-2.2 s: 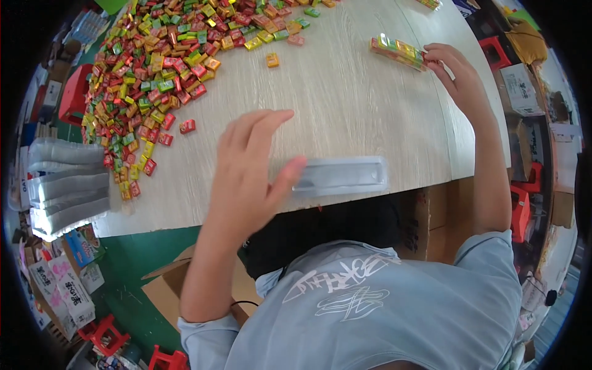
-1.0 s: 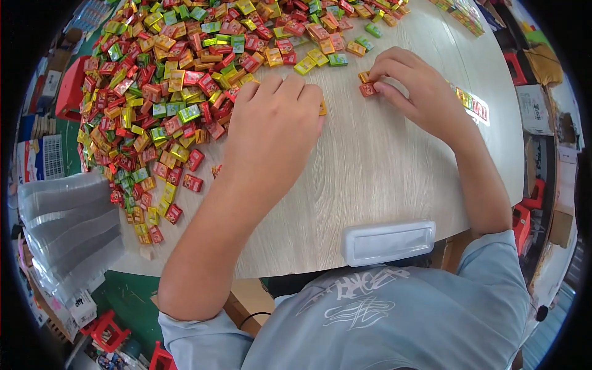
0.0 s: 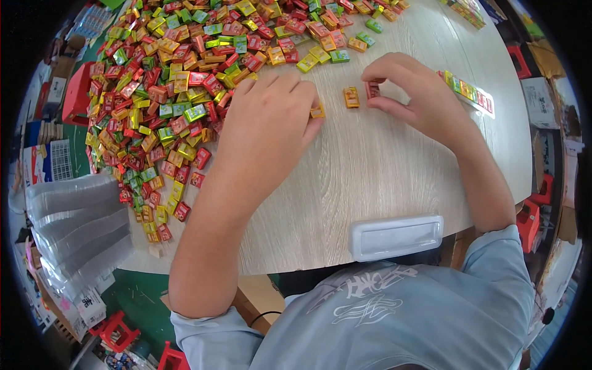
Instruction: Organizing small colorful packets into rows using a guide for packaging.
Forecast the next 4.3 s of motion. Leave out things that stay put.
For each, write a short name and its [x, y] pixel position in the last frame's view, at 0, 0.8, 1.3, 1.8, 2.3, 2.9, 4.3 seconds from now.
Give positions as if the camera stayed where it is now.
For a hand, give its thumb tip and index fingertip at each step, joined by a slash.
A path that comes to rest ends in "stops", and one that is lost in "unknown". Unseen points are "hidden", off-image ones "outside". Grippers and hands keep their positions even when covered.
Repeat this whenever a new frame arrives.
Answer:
orange candy packet: [317, 110] [318, 119] [322, 116] [319, 123] stops
pink candy packet: [372, 90] [328, 114] [334, 113] [330, 119] stops
orange candy packet: [352, 97] [352, 97] [350, 97] [341, 115] stops
green candy packet: [339, 56] [364, 72] [363, 96] [353, 111] stops
yellow candy packet: [319, 55] [319, 55] [319, 55] [323, 54] [364, 106] stops
pink candy packet: hidden hidden hidden hidden [341, 39] [375, 95] [375, 100]
left hand: [314, 118]/[307, 105] [322, 126]/[323, 93] [330, 123]/[328, 91] [327, 130]/[320, 108] [323, 132]/[319, 105] stops
right hand: [371, 103]/[374, 90] [372, 78]/[373, 72] [366, 106]/[359, 82] [344, 74]/[339, 59] [369, 82]/[363, 73] [391, 100]/[385, 94] [380, 82]/[382, 68]

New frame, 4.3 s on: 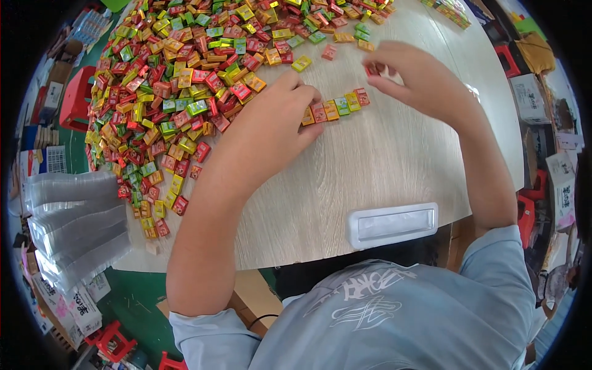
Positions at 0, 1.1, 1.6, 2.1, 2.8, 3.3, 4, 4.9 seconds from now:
orange candy packet: [308, 117] [301, 119] [295, 116] [349, 202] [350, 207] [351, 210] [358, 216] [424, 70]
pink candy packet: [319, 112] [309, 114] [308, 111] [361, 197] [364, 210] [364, 210] [371, 216] hidden
orange candy packet: [331, 110] [331, 110] [331, 108] [392, 202] [387, 221] [388, 221] [394, 228] hidden
green candy packet: [342, 105] [342, 105] [337, 108] [398, 202] [399, 221] hidden hidden hidden
yellow candy packet: [352, 101] [352, 101] [344, 107] [403, 199] hidden hidden hidden hidden
pink candy packet: [362, 96] [358, 100] [347, 106] hidden hidden hidden hidden hidden
red candy packet: [372, 69] [371, 100] [354, 109] [380, 146] [412, 207] hidden hidden hidden
clear plastic tray: [392, 225] [392, 225] [392, 225] [392, 225] [392, 225] [389, 221] [392, 224] [450, 82]
left hand: [311, 125]/[311, 99] [322, 121]/[323, 95] [314, 119]/[315, 95] [353, 199]/[369, 170] [351, 223]/[363, 203] [361, 223]/[353, 183] [370, 231]/[355, 183] [368, 234]/[362, 186]
right hand: [366, 78]/[368, 66] [364, 114]/[358, 86] [347, 118]/[344, 102] [397, 205]/[396, 186] [399, 226]/[403, 208] [387, 226]/[387, 206] [394, 227]/[389, 214] [466, 92]/[463, 80]

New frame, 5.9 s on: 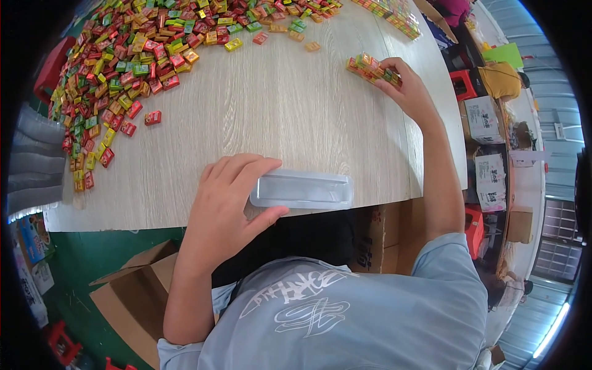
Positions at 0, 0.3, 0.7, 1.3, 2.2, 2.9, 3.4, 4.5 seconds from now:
yellow candy packet: [233, 44] [233, 44] [233, 44] [238, 49] [252, 86] stops
pink candy packet: [260, 38] [260, 38] [260, 38] [258, 42] [267, 83] stops
orange candy packet: [313, 46] [313, 46] [309, 47] [300, 61] [283, 89] [275, 86] stops
green candy packet: hidden hidden hidden hidden hidden [253, 25] [252, 30] [258, 43]
left hand: [278, 211]/[272, 166] [274, 210]/[266, 165] [246, 124]/[238, 84] [236, 81]/[232, 49] [243, 99]/[245, 82] [248, 105]/[236, 94] [215, 63]/[209, 52] [217, 61]/[220, 50]
right hand: [377, 79]/[381, 65] [372, 78]/[377, 64] [314, 53]/[316, 44] [261, 51]/[262, 39] [274, 102]/[271, 88] [275, 100]/[276, 87] [258, 37]/[261, 27] [261, 48]/[265, 39]

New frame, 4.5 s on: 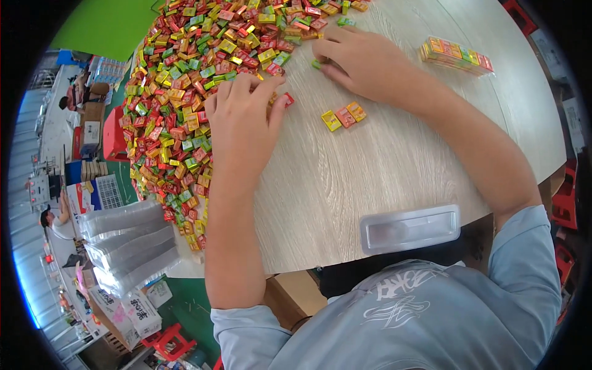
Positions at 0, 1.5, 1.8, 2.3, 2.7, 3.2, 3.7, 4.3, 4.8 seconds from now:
red candy packet: [286, 100] [309, 110] [316, 112] [306, 122] [314, 132] [321, 131] [321, 132] stops
orange candy packet: [274, 98] [292, 116] [292, 120] [292, 126] [303, 142] [311, 139] [313, 139] stops
green candy packet: [317, 64] [336, 62] [334, 62] [335, 62] [365, 103] [364, 105] [364, 105] [365, 108] [367, 114]
orange candy packet: [351, 40] [351, 40] [351, 40] [351, 40] [351, 40] [363, 56] [378, 93] [378, 107] [380, 112]
left hand: [284, 100]/[280, 87] [280, 123]/[296, 97] [294, 126]/[313, 103] [297, 133]/[304, 111] [315, 145]/[305, 125] [330, 144]/[317, 114] [332, 139]/[322, 115] [331, 140]/[325, 116] [332, 144]/[329, 118]
right hand: [323, 67]/[321, 55] [336, 70]/[332, 61] [334, 69]/[330, 62] [336, 71]/[327, 61] [374, 106]/[346, 92] [375, 60]/[366, 51] [383, 99]/[374, 85] [373, 117]/[355, 99] [369, 130]/[356, 109]

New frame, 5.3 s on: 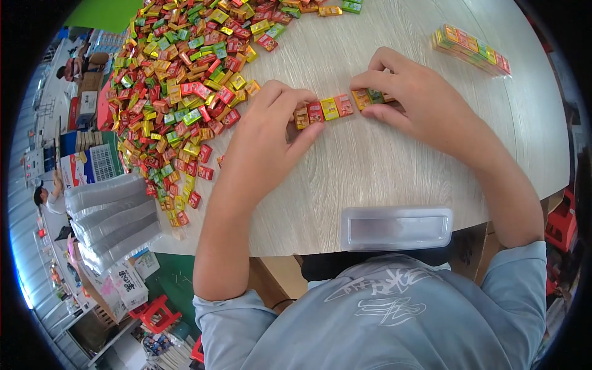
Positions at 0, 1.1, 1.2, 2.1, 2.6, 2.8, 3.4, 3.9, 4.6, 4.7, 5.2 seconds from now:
yellow candy packet: [329, 108] [340, 112] [340, 111] [342, 106] [339, 104] [340, 105] [367, 140] [395, 204] [386, 204] [389, 204] [382, 213]
pink candy packet: [344, 105] hidden hidden [355, 105] [353, 104] [352, 102] [391, 144] [413, 213] [405, 214] [407, 213] [399, 221]
orange candy packet: [362, 99] [321, 118] [318, 119] [326, 111] [326, 110] [326, 109] [359, 159] [389, 223] [381, 224] [383, 223] [375, 232]
red candy packet: [315, 113] [308, 121] [309, 121] [314, 118] [313, 117] [313, 117] [336, 158] [371, 217] [364, 219] [364, 215] [357, 225]
orange candy packet: [302, 117] [295, 127] [295, 126] [305, 126] [303, 125] [304, 124] [321, 167] [335, 189] [350, 215] [352, 218] [343, 228]
green candy packet: [376, 95] hidden hidden [367, 100] [366, 101] [365, 99] [410, 147] [425, 216] [418, 219] [421, 218] [415, 222]
orange candy packet: [388, 96] hidden hidden [377, 99] [380, 104] [379, 103] [437, 164] [441, 237] [437, 240] stops
left hand: [318, 129]/[313, 101] [305, 138]/[296, 113] [306, 139]/[296, 111] [327, 125]/[323, 95] [329, 125]/[322, 99] [330, 122]/[322, 95] [357, 166]/[354, 135] [377, 226]/[377, 203] [369, 223]/[371, 197] [370, 224]/[368, 193] [365, 230]/[354, 192]
right hand: [370, 111]/[361, 90] [341, 119]/[317, 101] [336, 120]/[316, 99] [373, 113]/[361, 91] [364, 114]/[356, 92] [360, 113]/[351, 93] [400, 164]/[391, 138] [418, 230]/[426, 212] [415, 234]/[425, 215] [414, 232]/[423, 214] [404, 238]/[410, 224]

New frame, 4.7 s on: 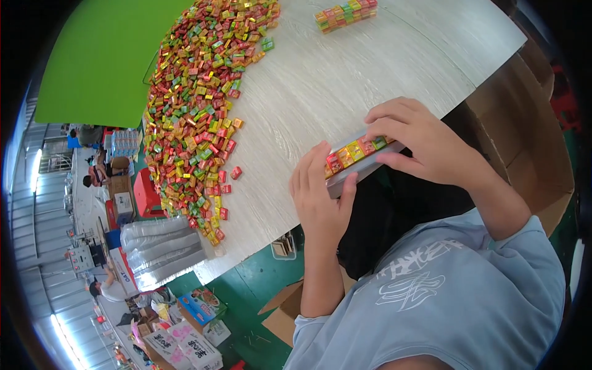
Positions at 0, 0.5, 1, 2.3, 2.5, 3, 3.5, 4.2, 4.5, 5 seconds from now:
clear plastic tray: [357, 158] [353, 162] [356, 146] [398, 6] stops
pink candy packet: [367, 145] [362, 153] [370, 133] hidden hidden hidden hidden hidden hidden hidden
red candy packet: hidden hidden hidden [252, 176] [253, 172] [260, 175] [272, 175] [267, 179] [265, 177] [252, 174]
red candy packet: hidden hidden hidden [230, 148] [230, 148] [238, 153] [267, 163] stops
left hand: [352, 175]/[328, 147] [350, 181]/[319, 152] [357, 180]/[310, 145] [261, 183]/[247, 176] [263, 180]/[249, 174] [263, 180]/[253, 175] [275, 180]/[263, 175] [276, 183]/[256, 175] [272, 182]/[255, 175] [255, 175]/[231, 160]
right hand: [384, 156]/[373, 134] [375, 164]/[373, 151] [389, 138]/[383, 124] [247, 127]/[238, 124] [256, 129]/[250, 126] [258, 146]/[243, 149] [282, 160]/[266, 157] [282, 169]/[262, 164] [290, 156]/[265, 154] [287, 151]/[272, 146]

